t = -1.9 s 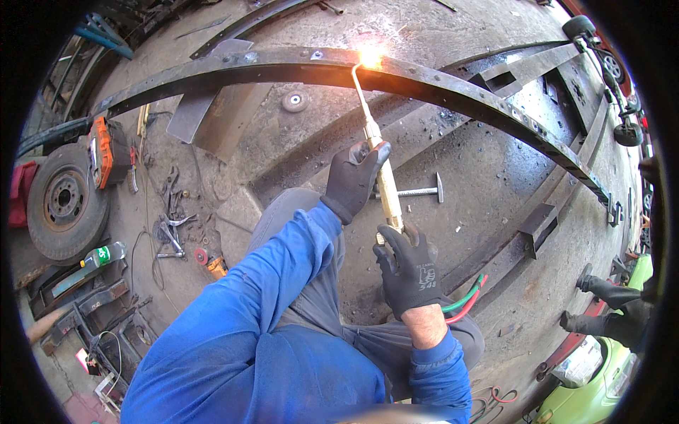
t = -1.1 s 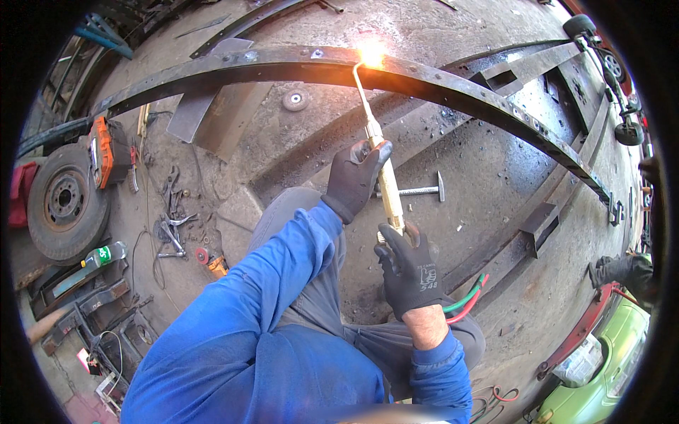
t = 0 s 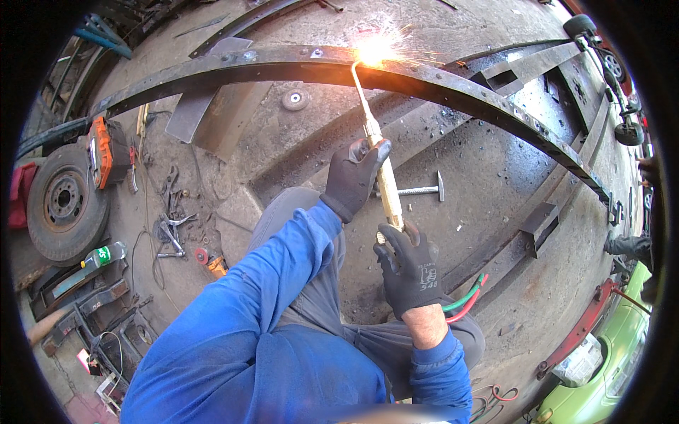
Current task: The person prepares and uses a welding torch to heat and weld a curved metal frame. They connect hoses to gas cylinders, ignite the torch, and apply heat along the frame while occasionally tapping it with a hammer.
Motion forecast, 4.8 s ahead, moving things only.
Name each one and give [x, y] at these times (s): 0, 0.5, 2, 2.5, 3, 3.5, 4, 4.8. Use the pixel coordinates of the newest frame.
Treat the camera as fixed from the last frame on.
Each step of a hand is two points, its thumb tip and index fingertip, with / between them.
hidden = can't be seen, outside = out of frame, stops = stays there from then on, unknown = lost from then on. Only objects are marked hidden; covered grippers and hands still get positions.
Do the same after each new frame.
brass welding torch with hoses: [386, 176] [385, 175] [384, 175] [385, 179] [383, 179] [379, 185] [354, 191] [339, 181]
left hand: [385, 145]/[387, 157] [385, 145]/[387, 159] [384, 145]/[382, 162] [386, 148]/[386, 162] [383, 148]/[383, 157] [389, 158]/[382, 169] [366, 157]/[362, 165] [353, 161]/[348, 169]
right hand: [381, 253]/[384, 229] [381, 254]/[383, 228] [381, 255]/[382, 228] [380, 255]/[384, 233] [376, 255]/[381, 233] [367, 256]/[374, 231] [419, 188]/[424, 183] [380, 197]/[387, 194]

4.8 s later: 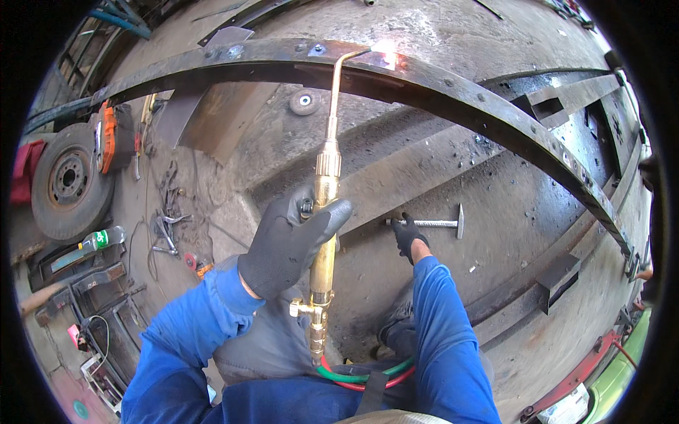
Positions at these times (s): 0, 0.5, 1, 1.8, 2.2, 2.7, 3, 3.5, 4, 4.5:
brass welding torch with hoses: [325, 231] [329, 233] [323, 235] [312, 227] [315, 223] stops
steel hammer with ribbed handle: [435, 224] [439, 229] [462, 227] [483, 296] [479, 245] [502, 227] [502, 225] [475, 223] [455, 214] [443, 219]
left hand: [345, 209]/[341, 213] [350, 212]/[342, 226] [344, 209]/[342, 220] [330, 187]/[340, 191] [331, 190]/[342, 183] [332, 192]/[338, 192] [331, 193]/[334, 195] [331, 191]/[334, 197] [333, 190]/[335, 199] [335, 192]/[333, 203]
right hand: [392, 222]/[401, 218] [400, 233]/[410, 235] [455, 232]/[454, 233] [474, 253]/[474, 237] [472, 245]/[477, 230] [473, 242]/[477, 227] [471, 241]/[477, 226] [466, 240]/[472, 224] [463, 240]/[470, 224] [460, 239]/[469, 225]

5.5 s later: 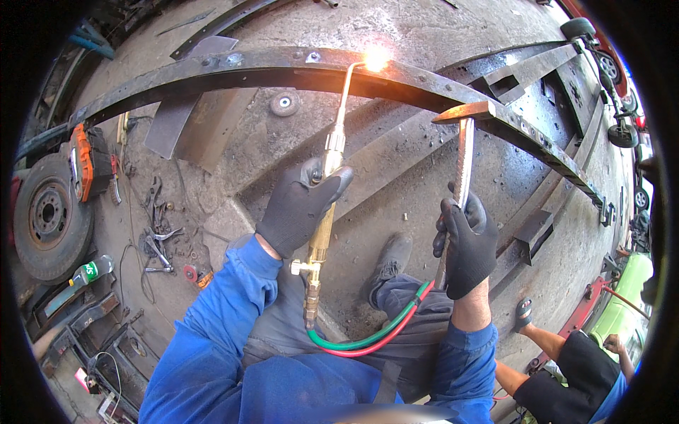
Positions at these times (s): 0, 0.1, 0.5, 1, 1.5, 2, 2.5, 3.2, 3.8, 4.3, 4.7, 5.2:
steel hammer with ribbed handle: [465, 164] [465, 165] [464, 164] [463, 165] [463, 164] [463, 164] [462, 164] [462, 165] [456, 161] [402, 95] [403, 92] [424, 78]
right hand: [445, 203]/[450, 191] [445, 202]/[449, 191] [444, 202]/[449, 192] [445, 203]/[448, 191] [445, 203]/[449, 192] [444, 203]/[447, 192] [444, 204]/[447, 193] [443, 204]/[447, 192] [437, 203]/[441, 191] [394, 134]/[401, 123] [401, 123]/[420, 99] [412, 116]/[425, 101]

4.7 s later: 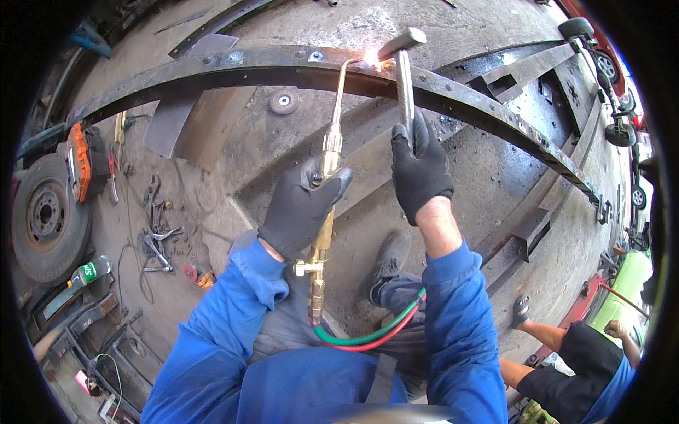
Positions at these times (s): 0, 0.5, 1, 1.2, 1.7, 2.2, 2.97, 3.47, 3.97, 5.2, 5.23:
brass welding torch with hoses: [327, 206] [323, 210] [319, 213] [319, 210] [327, 208] [326, 204] [326, 202] [325, 201] [327, 203] [310, 200] [309, 200]
steel hammer with ribbed handle: [405, 91] [426, 78] [483, 60] [414, 93] [464, 154] [481, 146] [485, 144] [485, 143] [481, 143] [476, 58] [470, 54]
left hand: [345, 176]/[340, 184] [343, 182]/[339, 186] [338, 185]/[330, 189] [340, 181]/[333, 189] [350, 180]/[342, 191] [349, 175]/[337, 188] [349, 172]/[338, 186] [348, 173]/[340, 182] [350, 174]/[339, 187] [328, 171]/[325, 180] [327, 170]/[323, 180]
right hand: [403, 122]/[422, 98] [415, 116]/[427, 101] [443, 121]/[459, 101] [405, 127]/[420, 118] [446, 196]/[438, 191] [462, 188]/[451, 178] [467, 188]/[456, 175] [467, 188]/[456, 176] [464, 188]/[454, 175] [458, 129]/[474, 98] [445, 124]/[460, 96]

